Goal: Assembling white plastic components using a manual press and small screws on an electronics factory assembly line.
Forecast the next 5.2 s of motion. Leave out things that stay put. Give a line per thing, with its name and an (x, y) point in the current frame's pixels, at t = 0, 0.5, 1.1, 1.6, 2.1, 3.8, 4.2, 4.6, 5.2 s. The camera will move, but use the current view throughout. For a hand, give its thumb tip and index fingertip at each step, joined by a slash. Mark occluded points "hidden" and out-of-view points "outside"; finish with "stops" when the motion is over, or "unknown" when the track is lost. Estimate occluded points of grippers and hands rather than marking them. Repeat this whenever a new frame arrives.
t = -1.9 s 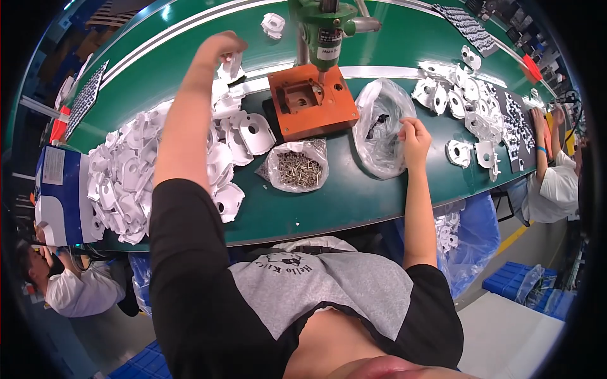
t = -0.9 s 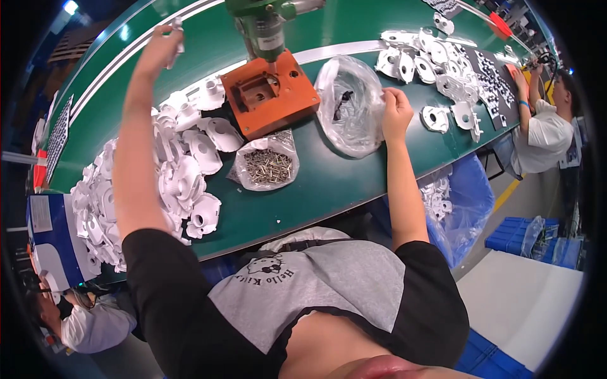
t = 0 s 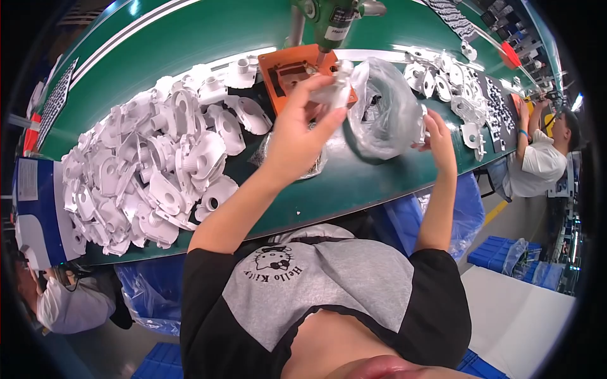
white plastic housing with tube: (335, 87) (365, 102) (367, 104) (315, 77) (305, 70) stops
white plastic plate with hole: (420, 126) (378, 101) (380, 109) (331, 79) (325, 75) (314, 81) stops
left hand: (341, 111)/(332, 81) (365, 115)/(358, 93) (371, 131)/(371, 110) (300, 90)/(305, 80) (305, 83)/(305, 73) (313, 111)/(305, 81) stops
right hand: (423, 117)/(421, 110) (376, 111)/(379, 84) (381, 113)/(374, 98) (380, 113)/(379, 105) (358, 120)/(361, 112) (321, 64)/(330, 56) (317, 122)/(318, 116) (302, 140)/(300, 133) (299, 144)/(298, 138)

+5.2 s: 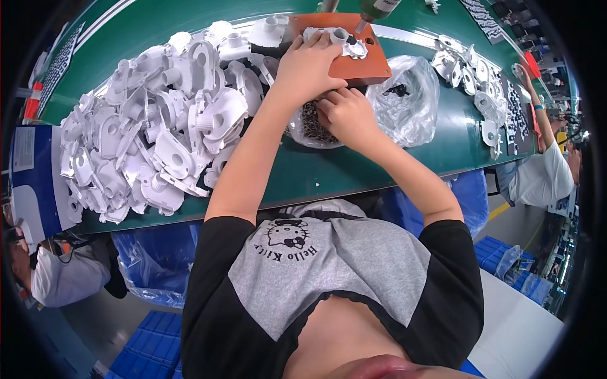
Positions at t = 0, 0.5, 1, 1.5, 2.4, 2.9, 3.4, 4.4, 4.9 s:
white plastic housing with tube: (334, 40) (330, 37) (327, 37) (331, 32) (330, 28) (338, 23) (352, 21) (385, 34) outside
white plastic plate with hole: (354, 49) (350, 46) (347, 46) (350, 41) (349, 37) (357, 34) (370, 31) (400, 42) outside
metal press lever: hidden hidden hidden hidden hidden outside (491, 44) hidden hidden
left hand: (338, 78)/(335, 49) (341, 80)/(337, 49) (341, 80)/(337, 52) (342, 78)/(337, 51) (341, 79)/(338, 51) (357, 81)/(359, 50) (341, 85)/(340, 54) (325, 38)/(320, 31) (278, 10)/outside
right hand: (323, 112)/(322, 106) (365, 45)/(365, 47) (361, 36)/(365, 40) (358, 30)/(361, 33) (356, 37)/(359, 33) outside (558, 127)/(555, 106) (440, 16)/(437, 16) (438, 68)/(448, 59)

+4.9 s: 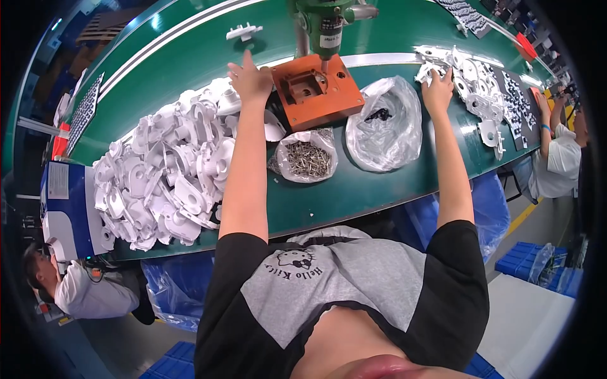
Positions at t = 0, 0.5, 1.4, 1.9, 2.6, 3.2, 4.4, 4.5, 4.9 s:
white plastic housing with tube: (258, 80) (261, 78) (254, 85) (287, 81) (309, 90) (309, 88) (320, 80) (313, 85) (313, 77)
white plastic plate with hole: (436, 74) (454, 78) (357, 79) (334, 83) (344, 79) (342, 85) (346, 81) (332, 83) (335, 80)
left hand: (263, 63)/(242, 47) (261, 83)/(255, 73) (260, 95)/(254, 83) (294, 78)/(300, 64) (309, 76)/(310, 60) (309, 76)/(313, 64) (321, 98)/(314, 82) (308, 97)/(307, 87) (319, 90)/(317, 83)
right hand: (425, 81)/(433, 69) (449, 86)/(453, 81) (371, 84)/(369, 68) (333, 51)/(324, 45) (343, 50)/(331, 51) (332, 58)/(333, 48) (368, 94)/(371, 61) (392, 92)/(393, 76) (389, 115)/(394, 111)

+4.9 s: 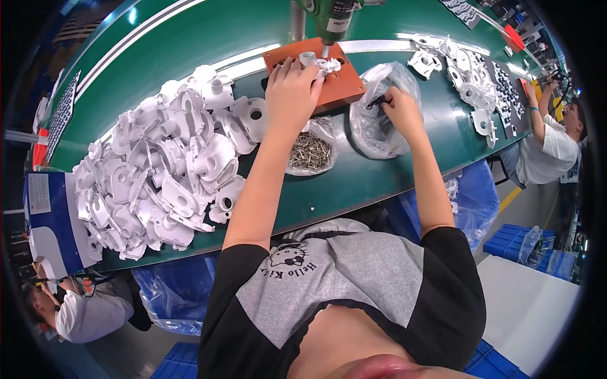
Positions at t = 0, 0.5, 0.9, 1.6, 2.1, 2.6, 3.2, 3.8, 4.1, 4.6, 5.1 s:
small black plastic piece: (383, 99) (388, 90) (344, 67) (325, 61) (322, 65) stops
left hand: (316, 76)/(313, 70) (314, 79)/(313, 72) (321, 104)/(313, 76) (322, 102)/(314, 74) (302, 86)/(308, 75) (304, 84)/(311, 75) (305, 85)/(312, 74) (325, 99)/(312, 72) stops
right hand: (384, 102)/(389, 98) (390, 93)/(392, 83) (348, 63)/(348, 60) (324, 58)/(332, 45) (307, 136)/(303, 130) (305, 142)/(301, 137) (303, 143)/(302, 138) (334, 57)/(334, 55) (329, 57)/(330, 55) (328, 60)/(333, 55) (328, 65)/(330, 60)

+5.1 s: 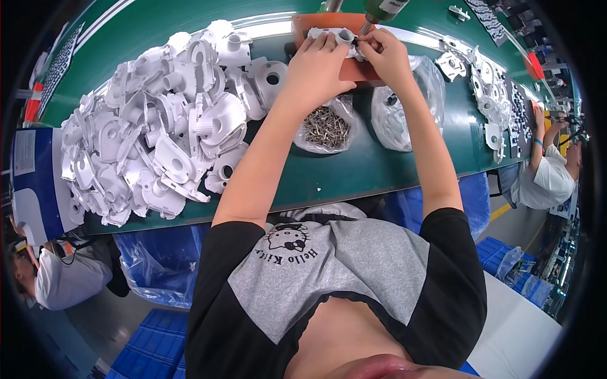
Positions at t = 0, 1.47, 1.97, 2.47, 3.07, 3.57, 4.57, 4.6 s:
white plastic housing with tube: (340, 40) (352, 28) (352, 33) (354, 38) (348, 26) outside stops
white plastic plate with hole: (356, 51) (371, 42) (371, 45) (372, 49) (361, 31) outside stops
white plastic plate with hole: (451, 65) (451, 65) (451, 65) (451, 69) (452, 72) (448, 73) (328, 91) (327, 93)
left hand: (348, 81)/(342, 48) (350, 86)/(345, 53) (346, 84)/(339, 50) (335, 58)/(330, 35) (300, 27)/(296, 21) (274, 60)/(268, 48) (307, 33)/(300, 31) (305, 32)/(298, 30)

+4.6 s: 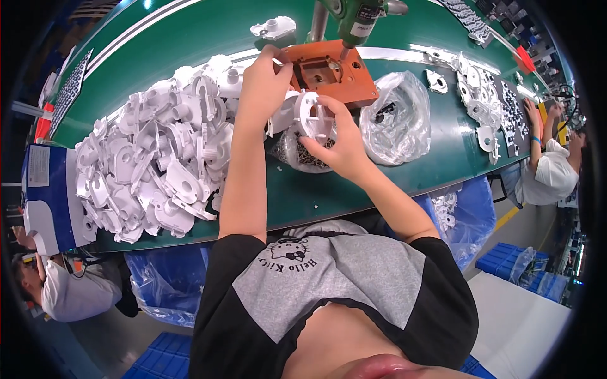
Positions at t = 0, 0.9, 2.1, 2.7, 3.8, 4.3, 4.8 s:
white plastic housing with tube: (283, 114) (291, 105) (361, 70) (327, 66) (324, 68) stops
white plastic plate with hole: (315, 117) (308, 104) (375, 69) (334, 66) (339, 75) (343, 75) (345, 76)
small black plastic piece: hidden hidden hidden hidden (374, 89) (342, 70) (342, 67)
left hand: (291, 63)/(285, 62) (301, 50)/(289, 48) (372, 91)/(362, 83) (325, 79)/(321, 70) (319, 79)/(316, 74) (333, 103)/(322, 77) (334, 104)/(323, 77)
right hand: (305, 141)/(319, 99) (284, 128)/(312, 86) (380, 73)/(379, 51) (397, 94)/(392, 82) (378, 82)/(378, 80) (344, 61)/(348, 62) (339, 60)/(346, 61)

